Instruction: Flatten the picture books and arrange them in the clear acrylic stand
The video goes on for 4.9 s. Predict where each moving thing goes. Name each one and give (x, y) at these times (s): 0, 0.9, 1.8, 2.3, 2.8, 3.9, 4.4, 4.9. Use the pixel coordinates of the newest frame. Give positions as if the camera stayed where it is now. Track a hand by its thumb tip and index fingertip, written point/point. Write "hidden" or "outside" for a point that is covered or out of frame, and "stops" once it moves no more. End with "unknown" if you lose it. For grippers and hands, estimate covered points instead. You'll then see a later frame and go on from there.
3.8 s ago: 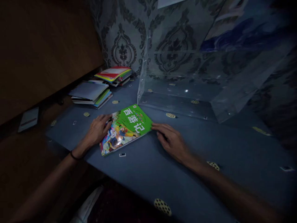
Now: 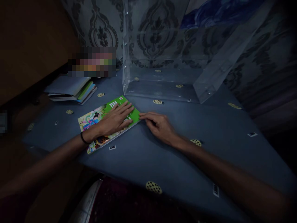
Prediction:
green picture book: (108, 123) (106, 121) (105, 121) (108, 122) (109, 124) (108, 124) (111, 137) (119, 139)
left hand: (132, 120)/(134, 108) (106, 143)/(110, 128) (110, 141)/(112, 124) (108, 119)/(107, 107) (108, 118)/(107, 106) (103, 117)/(103, 111) (101, 124)/(99, 123) (109, 120)/(106, 123)
right hand: (146, 120)/(136, 120) (110, 136)/(107, 125) (121, 119)/(123, 107) (115, 115)/(116, 110) (114, 108)/(114, 101) (103, 137)/(105, 124) (117, 147)/(123, 130) (127, 140)/(136, 124)

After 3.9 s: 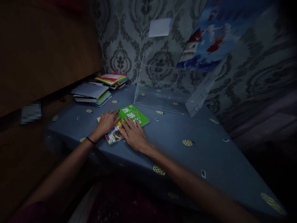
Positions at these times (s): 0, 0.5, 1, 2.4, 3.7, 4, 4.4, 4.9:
green picture book: (123, 123) (125, 132) (133, 133) (142, 117) (130, 121) (131, 121) (134, 121) (131, 125)
left hand: (120, 117)/(119, 113) (119, 121)/(116, 121) (128, 117)/(125, 119) unknown
right hand: (120, 130)/(121, 122) (131, 139)/(134, 128) (140, 134)/(145, 124) (153, 115)/(154, 109) (145, 117)/(140, 117) (146, 117)/(141, 117) (152, 114)/(143, 116) (146, 121)/(142, 117)

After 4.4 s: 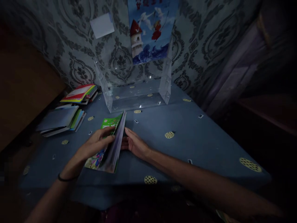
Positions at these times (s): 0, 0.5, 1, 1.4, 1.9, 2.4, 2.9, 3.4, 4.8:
green picture book: (108, 141) (110, 143) (111, 137) (114, 138) (115, 138) (116, 143) (102, 144) (81, 145) (111, 154)
left hand: (118, 137)/(119, 129) (103, 130)/(101, 125) (98, 115)/(103, 115) (103, 119)/(108, 118) (106, 119)/(109, 119) (108, 120)/(111, 123) (101, 118)/(106, 118) unknown
right hand: (123, 126)/(118, 130) (119, 138)/(118, 129) (119, 120)/(119, 119) (120, 119)/(120, 121) (119, 115)/(118, 117) (117, 124)/(117, 123) (94, 121)/(97, 120) (81, 126)/(88, 117) (114, 137)/(116, 135)

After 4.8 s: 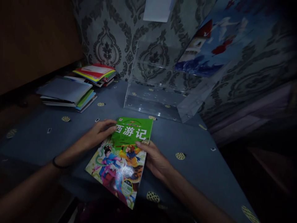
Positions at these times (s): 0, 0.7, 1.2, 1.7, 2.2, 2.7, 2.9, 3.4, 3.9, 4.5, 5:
green picture book: (123, 157) (141, 135) (158, 135) (205, 127) (210, 122) outside outside (283, 13) (243, 43) (221, 57) (218, 57)
left hand: (120, 128)/(120, 126) (121, 108)/(126, 114) (131, 126)/(131, 124) unknown
right hand: (135, 142)/(131, 136) (157, 123)/(143, 116) (179, 139)/(163, 124) (206, 133)/(185, 119) (223, 127)/(200, 114) outside outside (277, 40)/(272, 23) (244, 58)/(241, 46) (232, 63)/(235, 57) (233, 64)/(233, 62)

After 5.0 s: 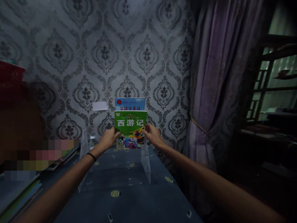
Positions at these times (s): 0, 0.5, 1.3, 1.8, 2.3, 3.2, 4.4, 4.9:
green picture book: (130, 130) (131, 130) (131, 129) (131, 129) (132, 129) (138, 131) stops
plain gray-blue notebook: (13, 191) (13, 191) (13, 191) (13, 191) (13, 191) hidden outside outside
left hand: (119, 132)/(117, 132) (119, 133)/(116, 129) (118, 129)/(116, 130) (118, 129)/(115, 130) (117, 130)/(115, 133) (99, 170)/(98, 167) outside/(8, 202) outside
right hand: (143, 130)/(143, 129) (143, 131)/(143, 129) (143, 128)/(142, 130) (143, 128)/(143, 130) (143, 129)/(143, 131) (124, 163)/(122, 156) outside outside/(63, 215)

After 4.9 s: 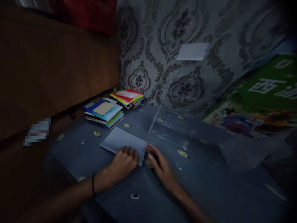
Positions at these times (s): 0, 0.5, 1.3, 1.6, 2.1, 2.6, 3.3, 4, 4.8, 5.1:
plain gray-blue notebook: (124, 145) (143, 172) (151, 173) (154, 174) (152, 174) (145, 172) (150, 174) (156, 181) (161, 171) (159, 168)
left hand: (131, 157)/(135, 151) (169, 220)/(162, 190) (129, 157)/(131, 150) (133, 165)/(131, 152) (129, 156)/(136, 152) (128, 166)/(133, 164) (136, 170)/(145, 166) (125, 179)/(132, 169) (146, 188)/(153, 180) (150, 178)/(143, 184)
right hand: (149, 155)/(146, 145) (160, 166)/(154, 161) (136, 179)/(132, 166) (157, 169)/(153, 157) outside/(155, 203) (129, 160)/(125, 149) (154, 167)/(151, 156) (160, 183)/(156, 167) (191, 176)/(182, 166) (190, 176)/(180, 166)

